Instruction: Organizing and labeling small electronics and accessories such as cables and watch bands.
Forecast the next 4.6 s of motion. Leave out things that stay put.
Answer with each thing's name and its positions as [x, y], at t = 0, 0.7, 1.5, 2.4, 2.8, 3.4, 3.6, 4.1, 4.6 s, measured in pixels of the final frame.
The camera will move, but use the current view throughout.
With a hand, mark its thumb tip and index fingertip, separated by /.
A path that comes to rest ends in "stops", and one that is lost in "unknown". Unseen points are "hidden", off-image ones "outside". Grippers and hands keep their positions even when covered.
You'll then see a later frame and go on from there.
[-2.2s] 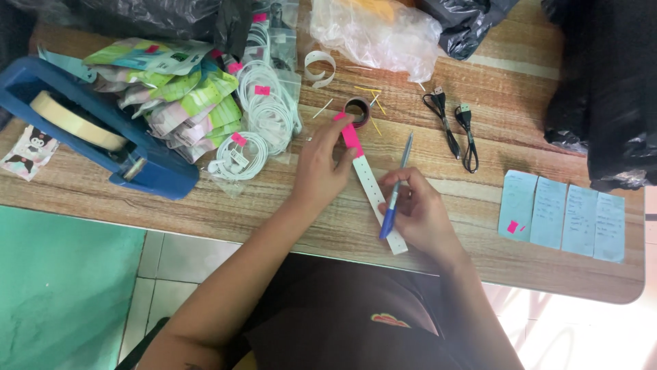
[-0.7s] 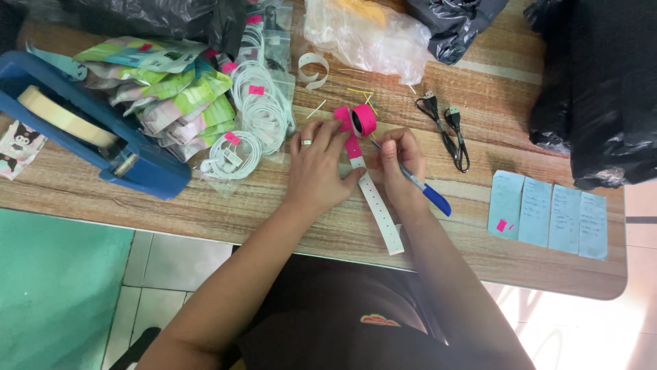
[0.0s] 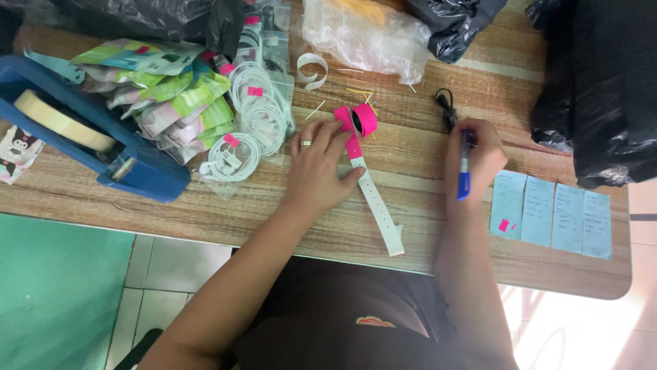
blue ballpoint pen: [464, 160] [465, 163] [491, 163] [415, 158] [418, 156] [426, 144] [414, 145] [411, 149] [413, 151]
short black USB cable: [449, 113] [451, 137] [442, 134] [419, 127] stops
short black USB cable with wide loop: [461, 132] [463, 124] [436, 122] [430, 119] stops
right hand: [457, 130]/[457, 128] [460, 145]/[462, 134] [451, 137]/[470, 129] [381, 125]/[368, 136] [381, 121]/[367, 130] [387, 115]/[376, 144] [363, 127]/[373, 153] [363, 134]/[371, 157] [366, 128]/[372, 152]

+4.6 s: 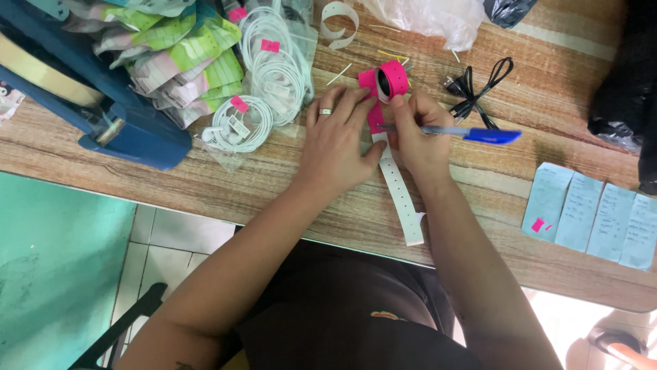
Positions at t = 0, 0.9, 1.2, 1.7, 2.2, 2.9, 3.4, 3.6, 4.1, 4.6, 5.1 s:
right hand: [399, 98]/[402, 128] [398, 96]/[406, 128] [399, 96]/[405, 128] [393, 105]/[402, 137] [402, 100]/[410, 131] [391, 108]/[401, 135] stops

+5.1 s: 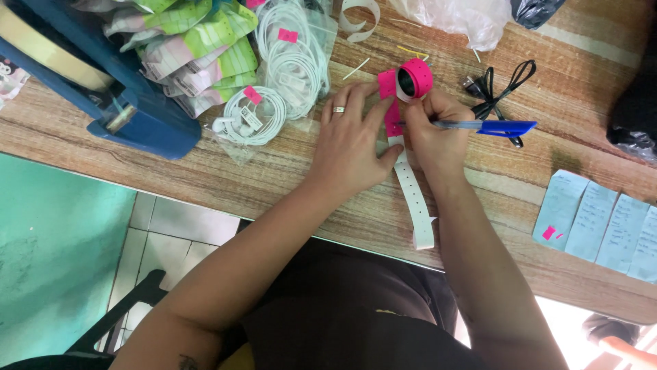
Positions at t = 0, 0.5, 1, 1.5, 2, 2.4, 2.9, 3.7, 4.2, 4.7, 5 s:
pink label roll with white backing strip: [404, 94] [404, 94] [410, 104] [412, 101] [408, 100] [412, 93] [418, 74] [423, 91] stops
blue ballpoint pen: [468, 125] [529, 107] [493, 128] stops
short black USB cable: [496, 107] [496, 107] [496, 107] [496, 107] [496, 107] [514, 99] [498, 99] [462, 119] [461, 124] [456, 127] [453, 133]
small pink sticker: hidden hidden [399, 122] [399, 127] [448, 120] [490, 115] [549, 107] [448, 130] [445, 134] [441, 135] [441, 138]
small pink sticker: hidden hidden hidden hidden [396, 139] [404, 112] hidden hidden hidden hidden hidden
left hand: [398, 150]/[390, 97] [396, 147]/[397, 96] [401, 135]/[402, 93] [387, 113]/[387, 77] [387, 112]/[385, 75] [394, 99]/[391, 82] [407, 101]/[414, 83] [432, 133]/[446, 107] [428, 143]/[444, 123] [431, 144]/[441, 125] [431, 129]/[435, 136]
right hand: [410, 102]/[415, 129] [451, 121]/[459, 136] [402, 127]/[420, 116] [402, 124]/[404, 123] [454, 115]/[451, 128] [515, 116]/[540, 95] [504, 122]/[529, 107] [455, 135]/[472, 119] [450, 142]/[504, 101] [450, 143]/[504, 100] [442, 150]/[499, 105]

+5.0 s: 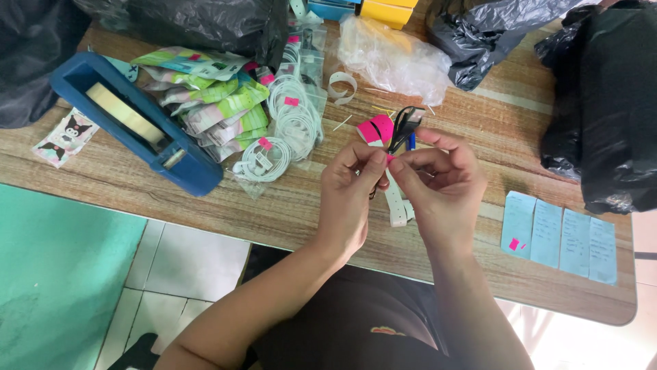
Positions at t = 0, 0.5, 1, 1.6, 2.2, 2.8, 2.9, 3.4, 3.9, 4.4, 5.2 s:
pink label roll with white backing strip: [377, 134] [377, 134] [377, 134] [377, 134] [376, 138] [376, 137] [375, 139] [374, 144] [368, 144] [341, 134] [344, 136]
short black USB cable: [393, 150] [408, 153] [421, 147] [451, 159] [475, 132] [485, 129] stops
short black USB cable with wide loop: [447, 133] [447, 133] [447, 133] [447, 133] [447, 133] [447, 133] [447, 133] [447, 133] [447, 133] [413, 178] [420, 136]
small pink sticker: [390, 158] [400, 161] [400, 156] hidden hidden [465, 142] stops
small pink sticker: hidden hidden hidden hidden hidden [372, 140] [371, 141] [368, 159] hidden hidden hidden
left hand: [384, 154]/[387, 159] [396, 162]/[390, 155] [395, 152]/[392, 156] [403, 174]/[400, 162] [387, 177]/[391, 176] [364, 153]/[346, 138] [367, 149]/[346, 130] [359, 145]/[343, 123] [355, 148]/[341, 127] [322, 124]/[325, 122] [420, 153]/[417, 143]
right hand: [392, 165]/[420, 136] [395, 164]/[416, 167] [407, 161]/[399, 161] [408, 165]/[411, 170] [444, 159]/[452, 156] [397, 171]/[394, 166] [393, 164]/[391, 158] [373, 164]/[372, 152] [405, 155]/[407, 157] [422, 164]/[450, 122] [417, 173]/[499, 161]

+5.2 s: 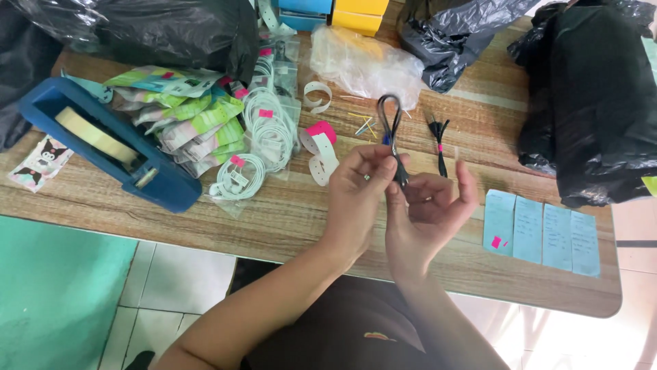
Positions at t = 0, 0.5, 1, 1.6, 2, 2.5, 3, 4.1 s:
short black USB cable with wide loop: [393, 144] [404, 146] [410, 147] [410, 151] [414, 152] [431, 177] [416, 172] hidden
small pink sticker: hidden [402, 156] [406, 154] [404, 157] [406, 157] [422, 182] [410, 177] hidden
left hand: [394, 161]/[391, 150] [396, 165]/[394, 147] [402, 169]/[397, 152] [395, 168]/[394, 155] [395, 168]/[398, 160] [403, 184]/[407, 175] [392, 182]/[402, 170] [362, 178]/[335, 123]
right hand: [393, 180]/[470, 165] [399, 163]/[413, 152] [405, 156]/[417, 154] [413, 155]/[415, 158] [410, 158]/[418, 156] [421, 184]/[417, 163] [449, 153]/[428, 134] outside

